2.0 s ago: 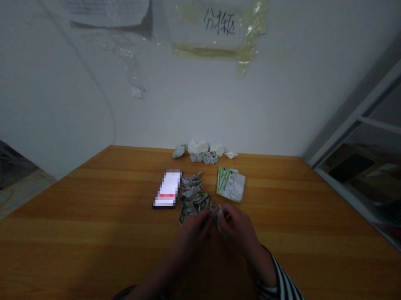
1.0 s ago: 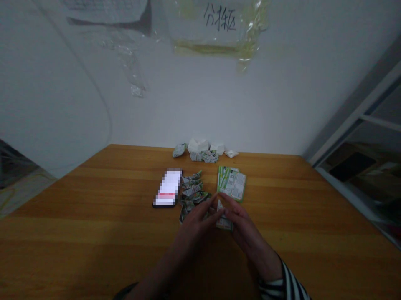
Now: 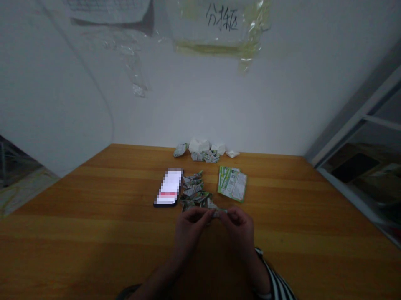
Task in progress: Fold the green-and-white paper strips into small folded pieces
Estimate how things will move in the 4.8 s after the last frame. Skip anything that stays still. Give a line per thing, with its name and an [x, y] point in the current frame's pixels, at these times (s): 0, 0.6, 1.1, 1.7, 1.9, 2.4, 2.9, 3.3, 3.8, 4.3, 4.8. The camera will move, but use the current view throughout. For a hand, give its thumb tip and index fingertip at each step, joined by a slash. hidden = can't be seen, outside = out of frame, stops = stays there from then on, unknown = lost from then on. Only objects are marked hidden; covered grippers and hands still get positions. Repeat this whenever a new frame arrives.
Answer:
green-and-white printed folded paper: [216, 212] [217, 209] [217, 216] [213, 222] [214, 218] [217, 210] [214, 214] [213, 213] [215, 211] [213, 211] [215, 218]
left hand: [214, 211]/[210, 216] [212, 214]/[212, 213] [216, 213]/[215, 210] [215, 211]/[214, 223] [209, 212]/[210, 221] [216, 216]/[215, 200] [211, 209]/[214, 202] [211, 211]/[216, 200] [213, 213]/[218, 199] [210, 221]/[215, 203] [209, 210]/[211, 199]
right hand: [219, 213]/[223, 216] [217, 214]/[215, 212] [223, 210]/[221, 211] [221, 220]/[213, 219] [220, 217]/[213, 211] [224, 205]/[222, 219] [217, 214]/[212, 204] [213, 217]/[208, 207] [214, 216]/[210, 206] [211, 217]/[209, 206] [222, 210]/[217, 200]

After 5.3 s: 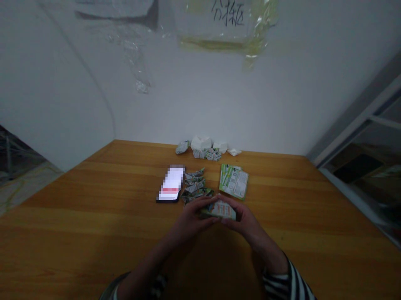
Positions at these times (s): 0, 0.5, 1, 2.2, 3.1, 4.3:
green-and-white printed folded paper: [220, 210] [221, 209] [219, 207] [216, 202] [216, 210] [214, 205]
left hand: [217, 220]/[218, 198] [215, 212]/[217, 198] [217, 217]/[216, 198] [214, 210]/[212, 194] [216, 207]/[209, 194] [215, 212]/[213, 196]
right hand: [222, 221]/[218, 196] [221, 221]/[218, 196] [221, 214]/[219, 201] [226, 209]/[228, 208] [219, 209]/[220, 200] [222, 209]/[221, 198]

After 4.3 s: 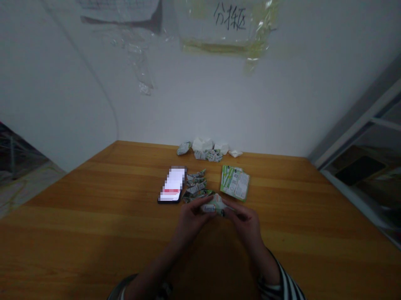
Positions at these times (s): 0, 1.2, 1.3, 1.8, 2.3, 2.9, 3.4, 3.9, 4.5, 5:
green-and-white printed folded paper: [216, 206] [225, 210] [224, 211] [214, 214] [215, 210] [214, 215] [216, 212] [217, 208] [220, 211] [220, 213]
left hand: [217, 214]/[214, 197] [220, 217]/[226, 225] [221, 219]/[227, 224] [213, 213]/[221, 204] [216, 208]/[215, 195] [214, 207]/[214, 213] [218, 212]/[217, 207] [218, 212]/[216, 201] [210, 215]/[221, 210] [211, 205]/[216, 197]
right hand: [224, 211]/[223, 199] [225, 211]/[226, 214] [226, 210]/[227, 214] [223, 218]/[215, 210] [219, 213]/[221, 205] [215, 216]/[217, 213] [222, 207]/[222, 205] [224, 206]/[221, 199] [230, 205]/[218, 197] [225, 207]/[224, 204]

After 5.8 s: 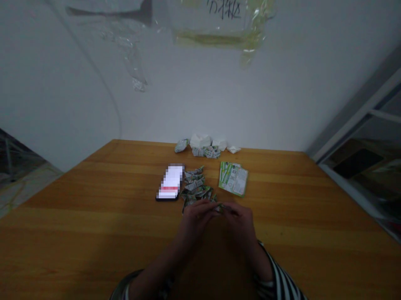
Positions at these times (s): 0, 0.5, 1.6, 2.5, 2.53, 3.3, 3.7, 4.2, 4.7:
left hand: [216, 211]/[221, 205] [215, 207]/[215, 205] [215, 210]/[219, 208] [217, 215]/[218, 203] [217, 215]/[219, 203] [215, 210]/[217, 202] [214, 208]/[215, 204] [213, 202]/[212, 204] [213, 202]/[208, 206]
right hand: [220, 209]/[216, 207] [219, 206]/[217, 216] [225, 205]/[221, 209] [223, 212]/[220, 206] [222, 212]/[220, 206] [223, 212]/[221, 207] [225, 206]/[224, 207] [223, 205]/[223, 206] [221, 205]/[222, 210]

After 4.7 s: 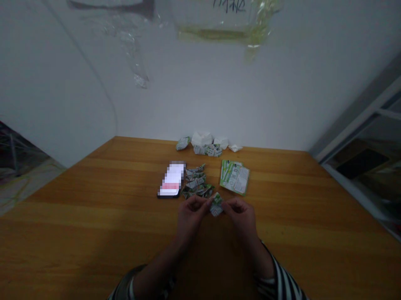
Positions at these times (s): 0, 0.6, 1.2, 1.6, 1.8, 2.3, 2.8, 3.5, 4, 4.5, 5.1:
green-and-white printed folded paper: [216, 205] [216, 209] [218, 213] [231, 209] [216, 204] [216, 215] [218, 205] [218, 205] [223, 205] [215, 206] [214, 205]
left hand: [214, 200]/[209, 204] [217, 203]/[216, 203] [219, 206]/[215, 200] [219, 208]/[223, 203] [219, 205]/[222, 210] [215, 205]/[210, 227] [213, 203]/[213, 206] [217, 204]/[208, 203] [218, 211]/[226, 211] [213, 206]/[218, 200] [217, 206]/[216, 199]
right hand: [222, 203]/[223, 208] [220, 205]/[224, 195] [216, 210]/[216, 195] [224, 206]/[223, 194] [217, 214]/[217, 192] [219, 215]/[217, 211] [220, 205]/[224, 207] [221, 202]/[229, 195] [220, 203]/[220, 198] [222, 210]/[213, 202] [218, 205]/[216, 202]

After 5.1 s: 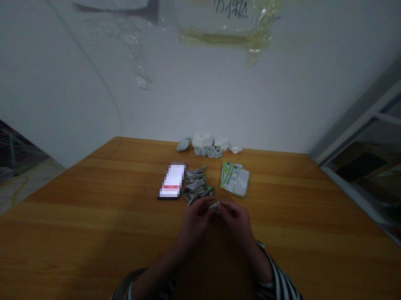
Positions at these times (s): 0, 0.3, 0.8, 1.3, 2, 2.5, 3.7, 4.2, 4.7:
green-and-white printed folded paper: [215, 207] [219, 211] [217, 211] [216, 215] [222, 207] [220, 208] [218, 208] [220, 207] [215, 209]
left hand: [218, 208]/[217, 200] [218, 208]/[220, 205] [219, 214]/[221, 210] [213, 210]/[220, 211] [213, 204]/[216, 205] [218, 213]/[217, 213] [217, 212]/[207, 211] [218, 212]/[216, 201] [215, 212]/[218, 211]
right hand: [219, 207]/[217, 204] [221, 208]/[218, 209] [218, 207]/[217, 210] [217, 211]/[216, 214] [229, 201]/[226, 203] [227, 206]/[224, 205] [222, 208]/[224, 209] [224, 208]/[224, 205] [224, 213]/[218, 213]

